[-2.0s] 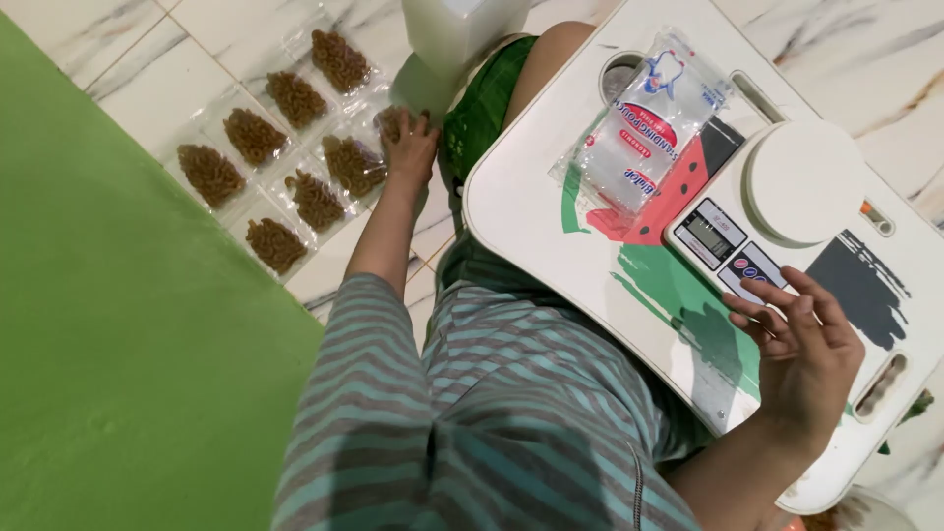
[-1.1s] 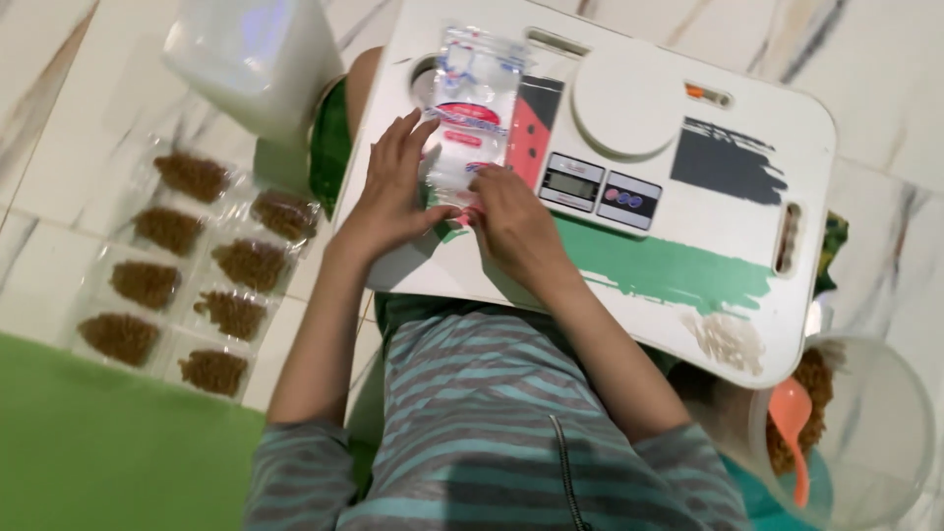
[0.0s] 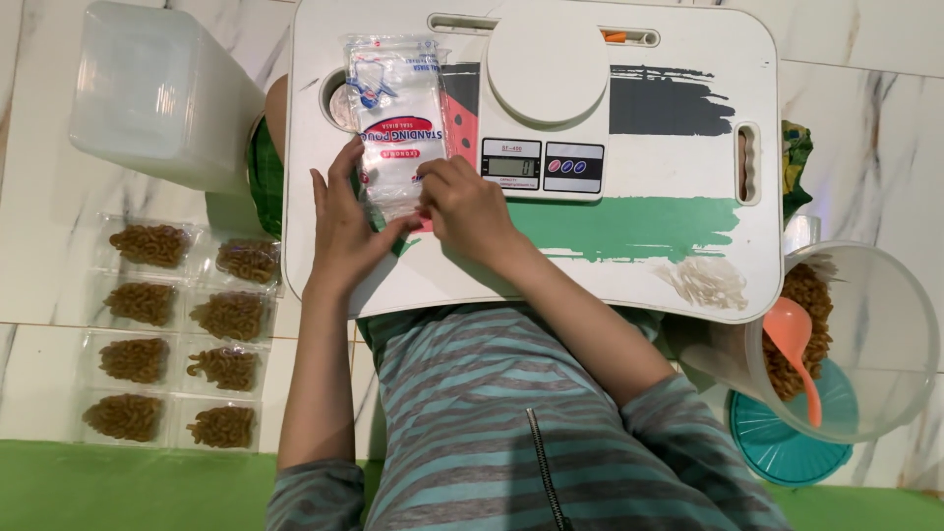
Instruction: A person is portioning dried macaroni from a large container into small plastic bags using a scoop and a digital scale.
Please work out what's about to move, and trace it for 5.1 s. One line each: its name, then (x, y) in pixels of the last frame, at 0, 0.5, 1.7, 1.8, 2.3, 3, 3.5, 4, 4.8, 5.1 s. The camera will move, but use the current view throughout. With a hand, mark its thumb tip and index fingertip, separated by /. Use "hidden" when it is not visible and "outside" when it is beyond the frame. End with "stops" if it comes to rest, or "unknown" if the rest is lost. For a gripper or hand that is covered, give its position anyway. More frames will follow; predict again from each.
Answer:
clear plastic pouch: hidden (461, 251) (542, 151) (542, 162) (536, 172) (526, 174) (540, 178) (532, 186) (560, 176) (545, 181)
printed pack of standing pouches: (398, 125) (408, 130) (423, 133) stops
left hand: (423, 217)/(362, 150) (409, 211)/(357, 150) (559, 243)/(552, 226) (557, 245)/(553, 231) (556, 245)/(552, 229) (559, 229)/(561, 222) (574, 227)/(556, 236) (566, 235)/(559, 252) (562, 228)/(545, 253) (569, 230)/(554, 250)
right hand: (429, 199)/(432, 202) (476, 247)/(480, 240) (555, 253)/(567, 232) (553, 252)/(562, 234) (551, 256)/(562, 237) (566, 233)/(565, 225) (572, 231)/(562, 212) (580, 232)/(570, 229) (563, 215)/(560, 223) (562, 217)/(573, 171)

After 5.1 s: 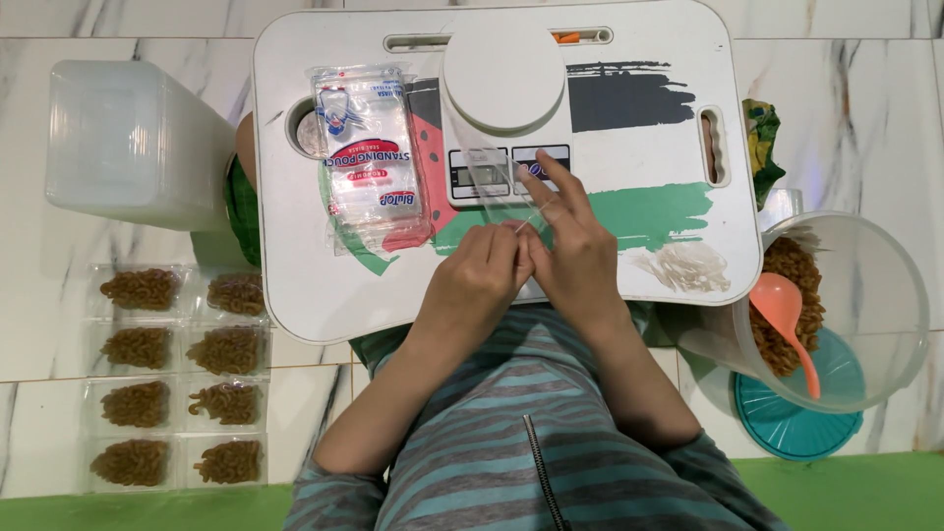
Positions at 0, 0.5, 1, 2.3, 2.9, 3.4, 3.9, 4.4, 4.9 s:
clear plastic pouch: (494, 184) (498, 183) (529, 200) (534, 217) (537, 221) (530, 219) (523, 233) (519, 234) (528, 218)
left hand: (521, 230)/(509, 251) (535, 243)/(518, 255) (473, 199)/(452, 169) (459, 188)/(463, 194) (463, 206)/(471, 194) (475, 182)/(471, 181) (458, 206)/(458, 212) (459, 185)/(456, 189) (474, 219)/(469, 204)
right hand: (518, 217)/(519, 171) (520, 210)/(518, 169) (555, 249)/(559, 177) (560, 261)/(559, 189) (575, 274)/(566, 206) (551, 269)/(553, 202) (557, 269)/(554, 210) (543, 267)/(547, 203) (555, 264)/(559, 193)

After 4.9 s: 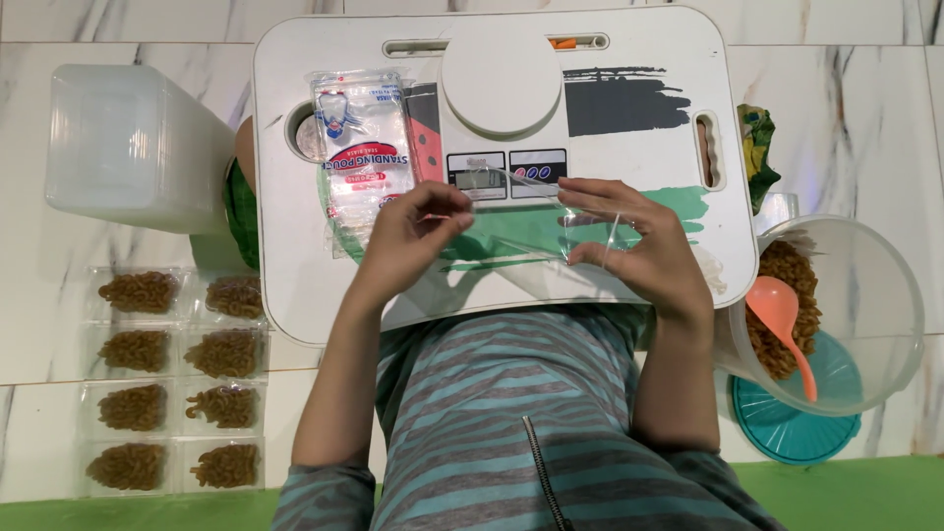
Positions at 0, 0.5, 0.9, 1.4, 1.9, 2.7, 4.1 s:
orange plastic scoop: (774, 313) (774, 313) (774, 313) (774, 313) (774, 313) (774, 313) (744, 292)
left hand: (474, 219)/(469, 204) (464, 217)/(459, 213) (461, 212)/(471, 205) (453, 221)/(465, 216) (526, 250)/(498, 166) (520, 239)/(553, 169) (516, 254)/(542, 190)
right hand: (555, 264)/(559, 194) (547, 259)/(554, 195) (556, 269)/(559, 202) (550, 267)/(552, 200) (543, 252)/(550, 187) (838, 236)/(828, 236) (758, 321)/(753, 322)

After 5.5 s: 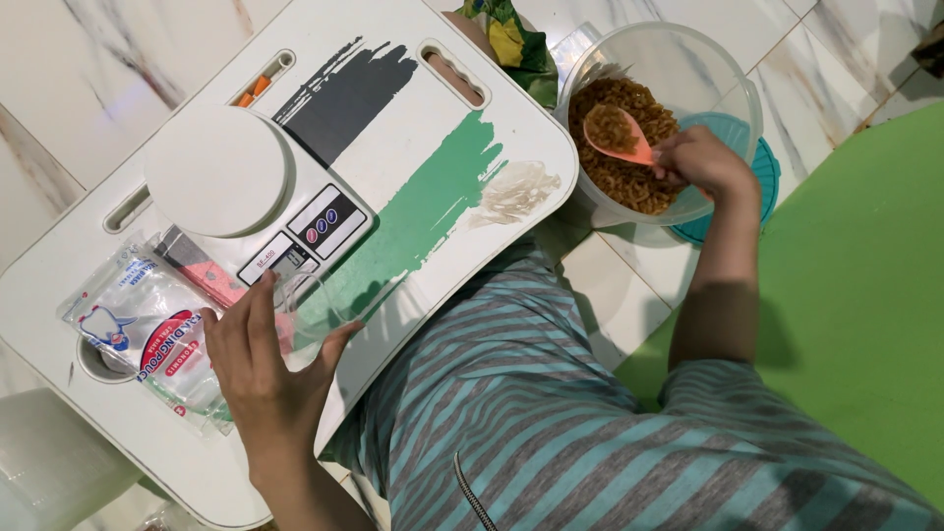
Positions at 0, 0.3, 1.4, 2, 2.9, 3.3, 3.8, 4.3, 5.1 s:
clear plastic pouch: (302, 313) (303, 313) (334, 283) (325, 276) (252, 201) (234, 141) (218, 149) stops
orange plastic scoop: (619, 136) (623, 132) (365, 234) (331, 238) (380, 176) (433, 205) (442, 218) (437, 224) (456, 207)
left hand: (350, 326)/(269, 276) (355, 325)/(267, 278) (373, 293)/(283, 236) (370, 290)/(276, 236) (304, 225)/(210, 150) (303, 153)/(234, 72) (68, 215)/(15, 222) (75, 216)/(48, 218) (302, 147)/(231, 81)
right hand: (660, 157)/(651, 169) (667, 154)/(653, 164) (434, 188)/(438, 185) (392, 180)/(417, 181) (464, 133)/(455, 127) (493, 175)/(493, 177) (501, 192)/(504, 192) (498, 199)/(500, 203) (525, 188)/(528, 191)

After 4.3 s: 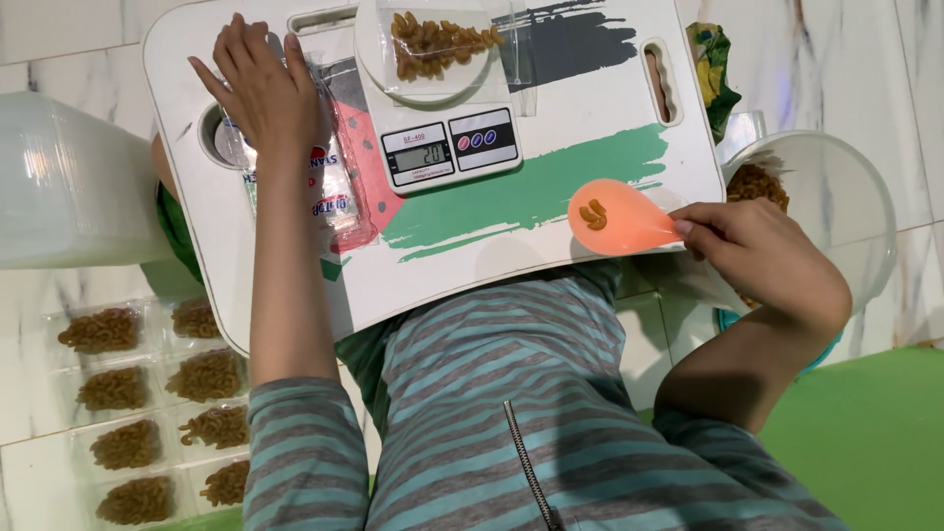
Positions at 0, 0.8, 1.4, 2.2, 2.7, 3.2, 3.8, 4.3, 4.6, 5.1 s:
clear plastic pouch: (443, 47) (436, 51) (554, 130) (434, 71) (429, 51) (424, 33) stops
orange plastic scoop: (622, 220) (649, 215) (669, 78) (788, 103) (830, 171) (798, 230) (756, 230) (752, 224) (740, 224) (740, 258)
left hand: (291, 40)/(264, 28) (507, 89)/outside (605, 173)/(558, 58) outside unknown
right hand: (688, 228)/(675, 233) (717, 231)/(708, 236) (766, 96)/(755, 76) (854, 161)/(849, 136) (882, 223)/(875, 209) (837, 266)/(836, 262) (787, 256)/(792, 254) (777, 256)/(781, 254) (748, 262)/(767, 259) (634, 51)/(609, 61)

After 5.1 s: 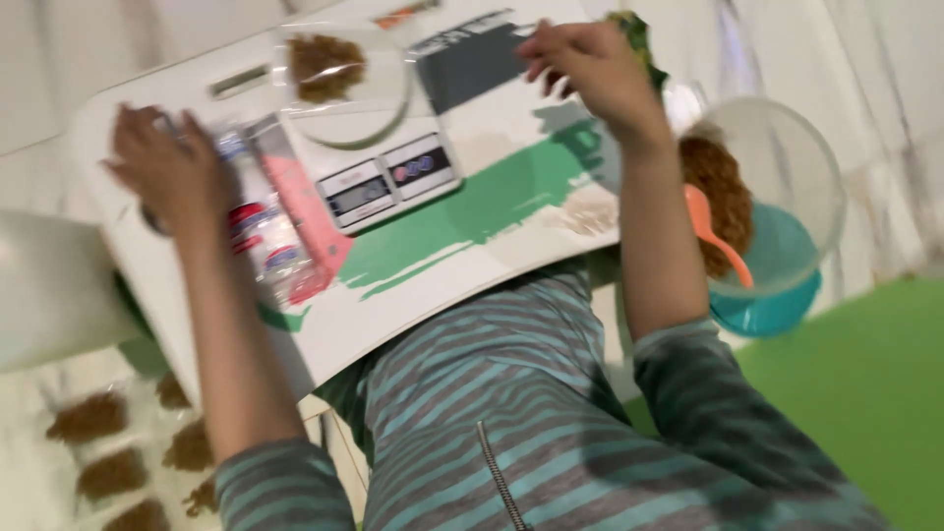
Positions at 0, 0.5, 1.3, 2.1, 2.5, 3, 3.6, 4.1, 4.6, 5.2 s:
clear plastic pouch: (333, 68) (352, 58) (394, 195) (403, 197) (398, 205) (393, 195) (382, 206) (385, 206) (416, 223) (427, 229)
left hand: (188, 119)/(162, 112) (117, 113)/(80, 92) (424, 251)/(400, 247) (407, 234)/(394, 227) (409, 237)/(403, 228) (397, 213)/(395, 219) (399, 212)/(389, 204) (414, 215)/(402, 208) (427, 225)/(423, 226) (417, 214)/(418, 217)
right hand: (545, 47)/(525, 60) (418, 47)/(425, 41) (409, 242)/(414, 224) (420, 240)/(428, 228) (415, 231)/(438, 241) (421, 203)/(424, 208) (411, 218)/(422, 236) (424, 209)/(438, 209) (424, 199)/(430, 197) (422, 203)/(425, 191)

